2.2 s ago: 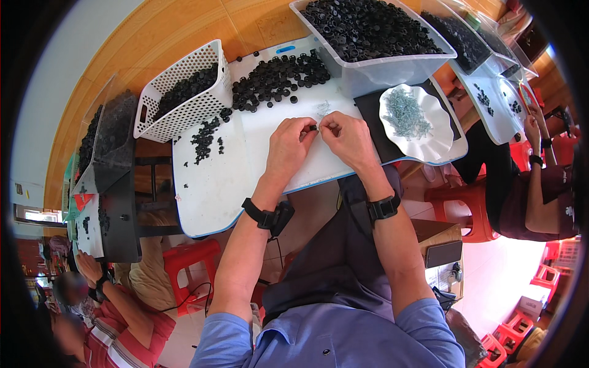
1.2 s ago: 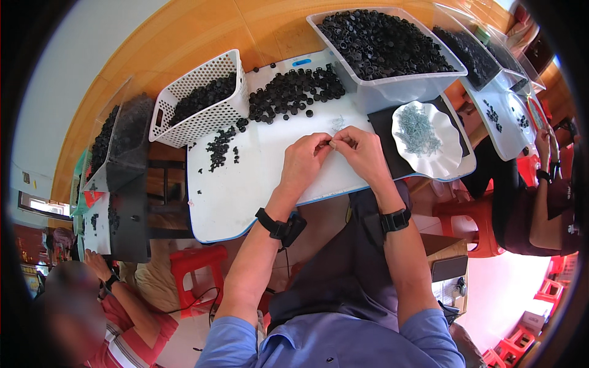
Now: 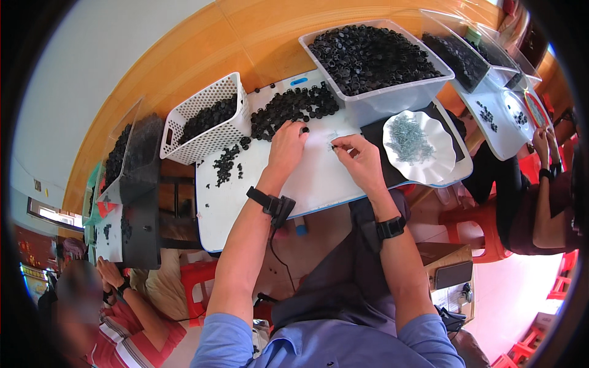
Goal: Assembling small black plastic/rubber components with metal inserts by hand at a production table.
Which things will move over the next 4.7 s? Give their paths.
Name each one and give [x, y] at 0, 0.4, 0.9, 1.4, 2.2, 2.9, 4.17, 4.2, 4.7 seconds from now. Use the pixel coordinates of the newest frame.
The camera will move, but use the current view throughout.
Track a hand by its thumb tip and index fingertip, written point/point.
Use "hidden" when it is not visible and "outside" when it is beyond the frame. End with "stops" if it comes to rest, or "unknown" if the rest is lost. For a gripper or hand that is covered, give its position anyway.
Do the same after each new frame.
round black plastic cap: [305, 130] [319, 155] [322, 158] [323, 158] [324, 158] [322, 158] stops
left hand: [305, 135]/[304, 123] [321, 161]/[316, 150] [324, 164]/[320, 152] [323, 165]/[321, 151] [325, 164]/[323, 153] [324, 163]/[321, 153] stops
right hand: [338, 150]/[334, 143] [338, 151]/[335, 143] [332, 158]/[328, 151] [331, 158]/[330, 152] [333, 157]/[330, 152] [329, 158]/[326, 156] [328, 161]/[328, 157] [328, 161]/[328, 157] [348, 143]/[348, 139]

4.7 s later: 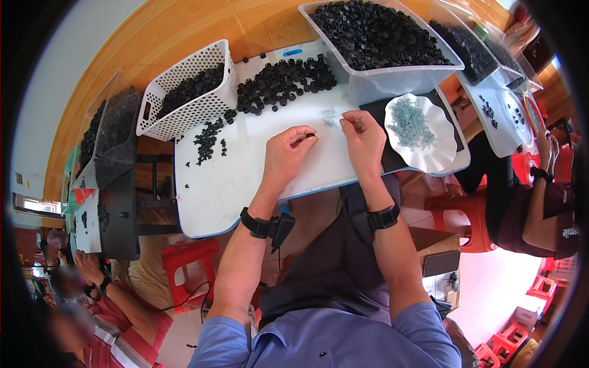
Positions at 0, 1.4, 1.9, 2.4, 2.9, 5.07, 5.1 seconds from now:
round black plastic cap: [310, 135] [308, 131] [307, 131] [306, 131] [300, 127] hidden hidden
left hand: [313, 141]/[312, 133] [312, 138]/[309, 126] [309, 138]/[308, 128] [309, 138]/[307, 126] [301, 132]/[299, 122] [311, 142]/[311, 132] [311, 142]/[312, 132]
right hand: [344, 122]/[345, 118] [340, 129]/[337, 123] [332, 131]/[332, 128] [337, 131]/[335, 127] [340, 125]/[341, 123] [325, 138]/[323, 135] [324, 139]/[322, 136]

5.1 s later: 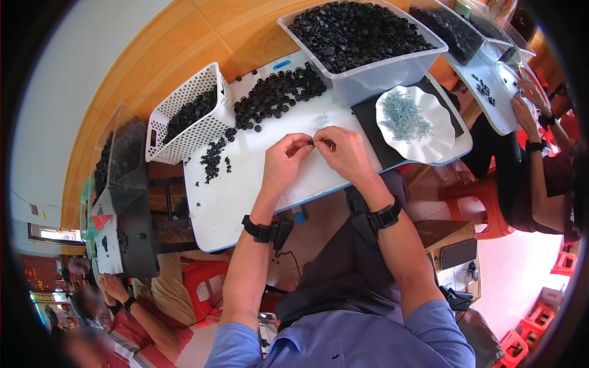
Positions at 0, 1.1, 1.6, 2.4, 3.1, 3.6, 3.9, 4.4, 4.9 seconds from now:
small black plastic insert: [311, 142] [309, 141] [313, 139] [319, 131] [315, 135] hidden hidden hidden hidden
round black plastic cap: hidden hidden hidden [259, 125] [307, 138] [310, 140] stops
left hand: [309, 147]/[309, 137] [309, 147]/[308, 138] [311, 146]/[309, 137] [262, 131]/[257, 123] [306, 143]/[305, 133] [312, 147]/[309, 136] stops

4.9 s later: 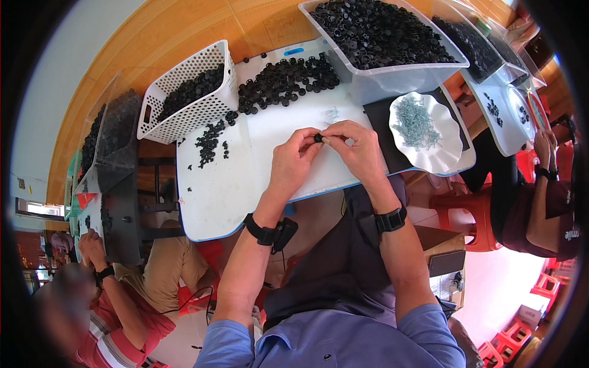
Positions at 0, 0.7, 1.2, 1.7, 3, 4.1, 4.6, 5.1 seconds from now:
round black plastic cap: [318, 138] [316, 138] [318, 137] [316, 136] [319, 142] [310, 134] [208, 80] hidden
left hand: [318, 145]/[316, 131] [318, 144]/[315, 133] [317, 139]/[318, 131] [318, 141]/[319, 134] [321, 150]/[322, 137] [312, 142]/[312, 129] [209, 90]/[203, 78] [278, 103]/[282, 93]
right hand: [328, 138]/[325, 132] [325, 139]/[321, 136] [324, 140]/[321, 134] [327, 138]/[325, 133] [346, 127]/[346, 121] [349, 122]/[343, 117] [347, 120]/[346, 113] [346, 119]/[348, 115]

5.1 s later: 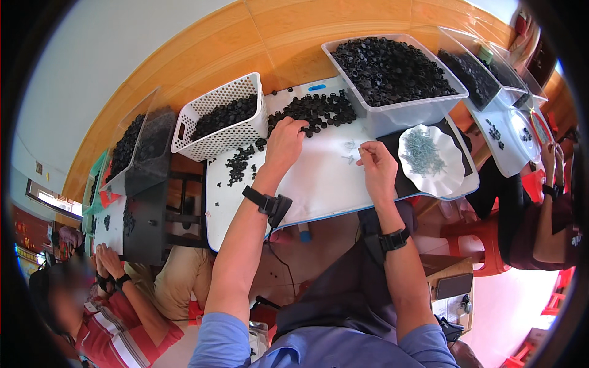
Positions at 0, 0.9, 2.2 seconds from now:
round black plastic cap: [304, 130] [335, 158] [340, 165]
left hand: [302, 134]/[306, 125] [336, 165]/[334, 154] [343, 170]/[339, 159]
right hand: [361, 150]/[363, 147] [349, 158]/[348, 154] [348, 165]/[347, 160]

